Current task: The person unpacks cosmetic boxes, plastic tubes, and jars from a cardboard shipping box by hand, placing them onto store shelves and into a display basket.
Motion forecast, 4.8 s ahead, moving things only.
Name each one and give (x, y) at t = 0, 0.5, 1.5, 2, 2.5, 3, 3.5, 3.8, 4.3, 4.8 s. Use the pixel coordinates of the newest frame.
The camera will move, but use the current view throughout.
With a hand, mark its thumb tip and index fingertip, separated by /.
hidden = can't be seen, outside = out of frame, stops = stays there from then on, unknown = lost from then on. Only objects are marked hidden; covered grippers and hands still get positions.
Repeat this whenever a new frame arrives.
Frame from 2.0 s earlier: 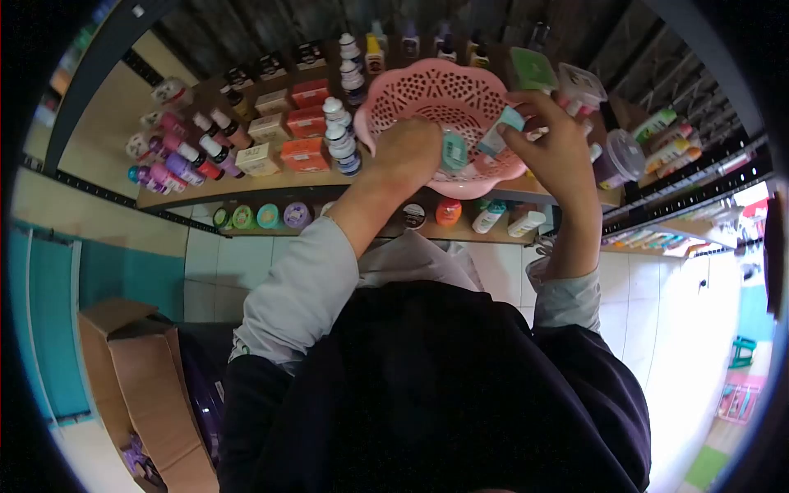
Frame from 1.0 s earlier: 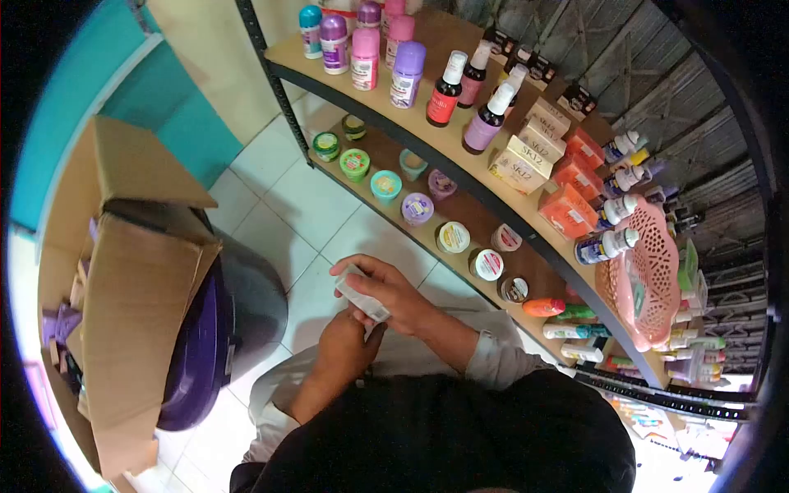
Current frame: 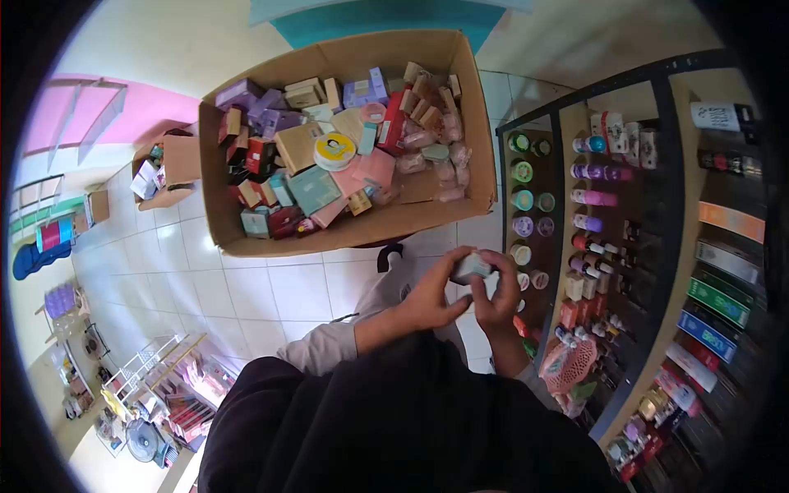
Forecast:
small teal and white box: (470, 267) (362, 223) (409, 178) hidden hidden hidden hidden (397, 183) stops
bunch of beige cherry-print boxes: (422, 105) (422, 105) (426, 96) (415, 112) (379, 143) (363, 153) (348, 204) (350, 215) (349, 229) (310, 214)
beige cherry-print box: hidden hidden hidden hidden hidden hidden hidden hidden (419, 96) (438, 87)
left hand: (469, 298)/(469, 251) (376, 231)/(358, 208) (399, 187)/(398, 176) (400, 167)/(385, 136) (387, 169)/(399, 145) (342, 173)/(361, 152) (326, 240)/(350, 209) (329, 250)/(355, 217) (328, 260)/(354, 225) (301, 237)/(315, 209)
right hand: (474, 276)/(487, 256) (446, 142)/(439, 120) (415, 113)/(407, 108) (416, 101)/(404, 102) (386, 156)/(362, 122) (421, 66)/(428, 51) (428, 97)/(428, 84) (434, 105)/(425, 72) (416, 83)/(407, 75) (449, 94)/(451, 58)

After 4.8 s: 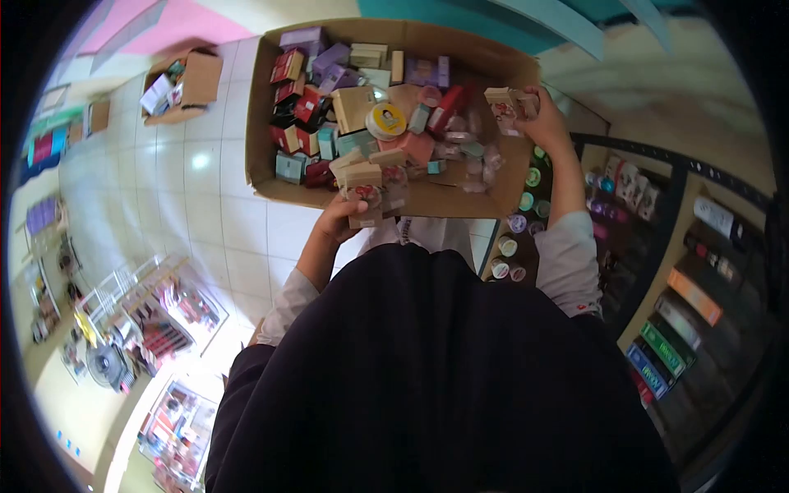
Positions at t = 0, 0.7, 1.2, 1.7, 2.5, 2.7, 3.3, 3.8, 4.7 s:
bunch of beige cherry-print boxes: (370, 185) (521, 299) (518, 365) (522, 379) (523, 306) (518, 290) (491, 302) (479, 308) (489, 309)
beige cherry-print box: (508, 110) (516, 352) (519, 394) (512, 398) (515, 323) (503, 311) (478, 327) (485, 323) (516, 368)
left hand: (364, 206)/(375, 181) (512, 323)/(523, 301) (512, 376)/(515, 367) (521, 386)/(518, 378) (512, 312)/(516, 310) (500, 289)/(506, 292) (479, 310)/(491, 303) (474, 314)/(486, 307) (481, 308)/(493, 302)
right hand: (515, 120)/(528, 90) (518, 380)/(539, 341) (514, 412)/(547, 388) (512, 409)/(539, 393) (510, 334)/(532, 324) (501, 322)/(520, 314) (477, 338)/(494, 327) (482, 334)/(501, 329) (507, 378)/(525, 379)

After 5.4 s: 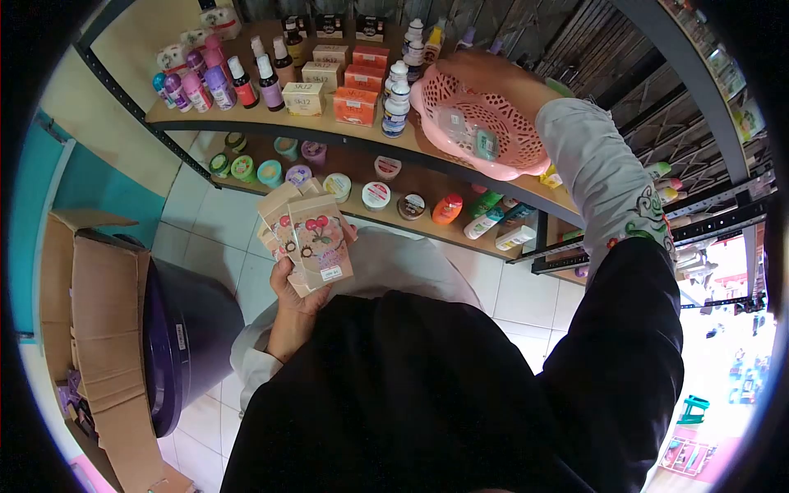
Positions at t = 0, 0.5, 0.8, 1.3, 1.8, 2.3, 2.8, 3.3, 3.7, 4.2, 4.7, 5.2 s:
bunch of beige cherry-print boxes: (306, 234) (381, 273) (374, 282) (358, 260) (277, 229) (277, 224) (276, 223) (303, 235) (301, 232) (302, 232) (306, 231) (299, 229)
beige cherry-print box: hidden hidden (406, 300) (402, 318) (456, 257) (489, 175) (519, 148) (364, 220) (334, 227) (331, 226) (334, 223) (314, 236)
left hand: (280, 262)/(304, 221) (364, 289)/(388, 272) (372, 301)/(385, 278) (345, 273)/(356, 258) (266, 245)/(272, 218) (268, 237)/(270, 215) (267, 236)/(269, 220) (308, 248)/(313, 229) (329, 250)/(324, 218) (330, 248)/(325, 218) (334, 244)/(328, 218) (324, 250)/(322, 214)
right hand: (455, 80)/(444, 72) (427, 251)/(414, 243) (425, 208)/(409, 212) (412, 313)/(400, 300) (468, 247)/(436, 228) (499, 226)/(491, 133) (514, 193)/(519, 121) (385, 256)/(366, 198) (334, 256)/(352, 202) (330, 251)/(346, 209) (339, 247)/(351, 213) (323, 260)/(333, 208)

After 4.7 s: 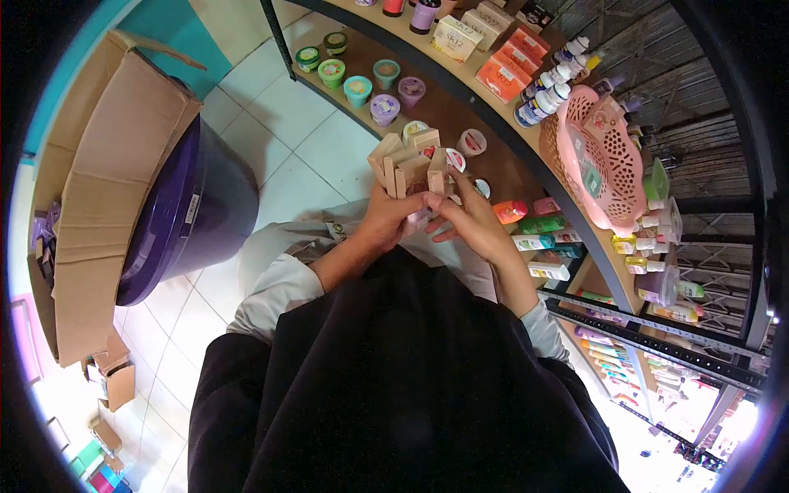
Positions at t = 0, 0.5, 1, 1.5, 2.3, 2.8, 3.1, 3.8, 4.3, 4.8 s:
bunch of beige cherry-print boxes: (402, 165) (399, 159) (400, 170) (402, 172) (404, 176) (408, 182) (442, 207) (432, 200) (419, 198) (417, 201)
beige cherry-print box: (439, 174) (433, 178) (427, 182) (434, 189) (442, 187) (467, 204) (652, 149) (623, 139) stops
beige cherry-print box: hidden hidden hidden hidden hidden hidden (466, 210) (455, 198) (455, 193) (472, 189)
left hand: (428, 194)/(428, 164) (418, 195)/(427, 157) (417, 192)/(423, 163) (420, 199)/(425, 166) (419, 210)/(434, 175) (399, 207)/(426, 185) (425, 220)/(459, 195) (412, 210)/(441, 187) (410, 202)/(436, 185) (413, 203)/(439, 185)
right hand: (432, 200)/(448, 171) (422, 207)/(454, 160) (421, 200)/(436, 161) (429, 200)/(442, 164) (438, 210)/(448, 169) (459, 233)/(494, 170) (638, 164)/(671, 132) (621, 149)/(636, 112) (481, 219)/(476, 153) (476, 227)/(487, 155)

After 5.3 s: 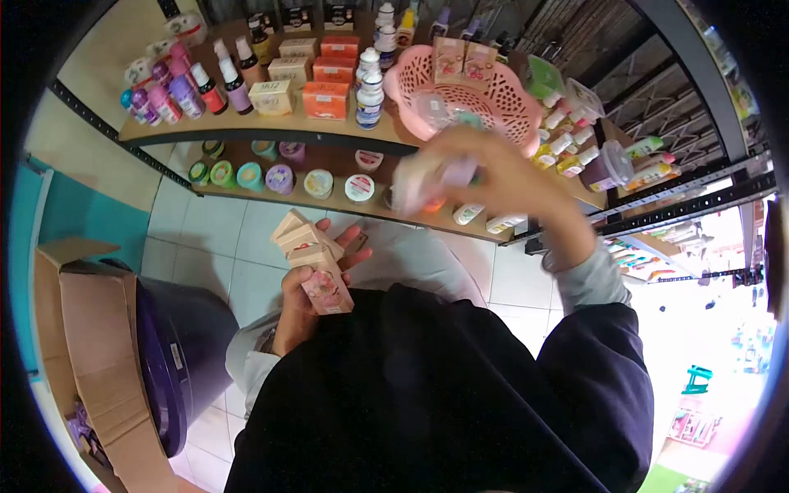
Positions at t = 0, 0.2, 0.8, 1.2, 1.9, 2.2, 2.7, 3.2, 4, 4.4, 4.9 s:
beige cherry-print box: (448, 60) (448, 60) (448, 60) (448, 60) (448, 60) (448, 60) (448, 60) (439, 64) (433, 65) stops
beige cherry-print box: (425, 181) (529, 61) (508, 80) (506, 82) (499, 79) (499, 78) (495, 90) stops
right hand: (440, 194)/(426, 165) (534, 65)/(536, 45) (512, 79)/(512, 54) (510, 84)/(506, 60) (508, 78)/(502, 50) (505, 79)/(502, 48) (483, 60)/(479, 29) (450, 68)/(430, 32) (478, 71)/(472, 34) (473, 73)/(467, 36) (437, 70)/(420, 39)

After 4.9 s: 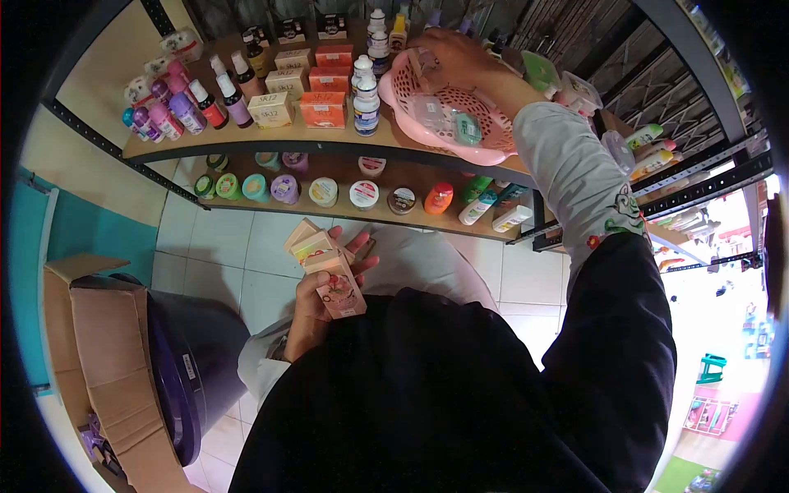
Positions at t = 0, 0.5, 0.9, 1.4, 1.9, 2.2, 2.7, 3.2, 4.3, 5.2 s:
bunch of beige cherry-print boxes: (325, 265) (326, 264) (327, 264) (307, 245) (295, 243) (308, 244) (312, 245) (315, 248) (316, 246) (331, 250)
beige cherry-print box: (337, 286) (337, 285) (338, 284) (331, 261) (328, 249) (332, 244) (402, 119) (463, 72) hidden (459, 73)
left hand: (326, 276)/(339, 229) (326, 275)/(341, 229) (327, 276)/(340, 228) (299, 250)/(323, 224) (296, 238)/(319, 221) (308, 245)/(324, 228) (302, 240)/(320, 220) (307, 243)/(322, 223) (297, 240)/(327, 223) (312, 246)/(356, 238)
right hand: (431, 72)/(411, 43) (428, 68)/(419, 36) (431, 69)/(423, 36) (353, 267)/(314, 223) (340, 273)/(318, 215) (345, 263)/(310, 222) (449, 133)/(435, 99) (475, 76)/(467, 46) (431, 133)/(418, 93) (365, 251)/(337, 253)

